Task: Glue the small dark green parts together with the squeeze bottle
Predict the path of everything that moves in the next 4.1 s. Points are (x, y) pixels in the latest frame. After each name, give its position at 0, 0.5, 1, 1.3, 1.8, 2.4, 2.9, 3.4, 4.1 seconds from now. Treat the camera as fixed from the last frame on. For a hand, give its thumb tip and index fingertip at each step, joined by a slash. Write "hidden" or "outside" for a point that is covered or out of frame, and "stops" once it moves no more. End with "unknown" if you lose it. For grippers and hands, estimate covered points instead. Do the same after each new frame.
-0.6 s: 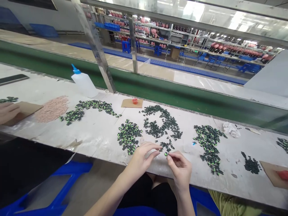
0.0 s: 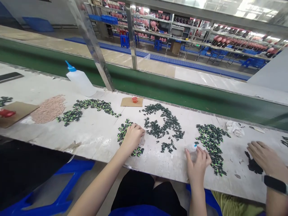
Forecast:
small squeeze bottle with blue nozzle: (194, 151) (194, 155) (185, 159) (183, 157) (176, 158) stops
left hand: (143, 133)/(145, 135) (153, 144)/(154, 148) (152, 159)/(157, 160) (158, 160)/(159, 160) (157, 158)/(159, 157) stops
right hand: (186, 150)/(192, 146) (194, 158)/(191, 153) (186, 157)/(182, 157) (182, 155)/(180, 155) (176, 155)/(175, 162) (175, 154)/(173, 161) (174, 154)/(174, 161) (175, 154)/(175, 162) (175, 155)/(175, 163)

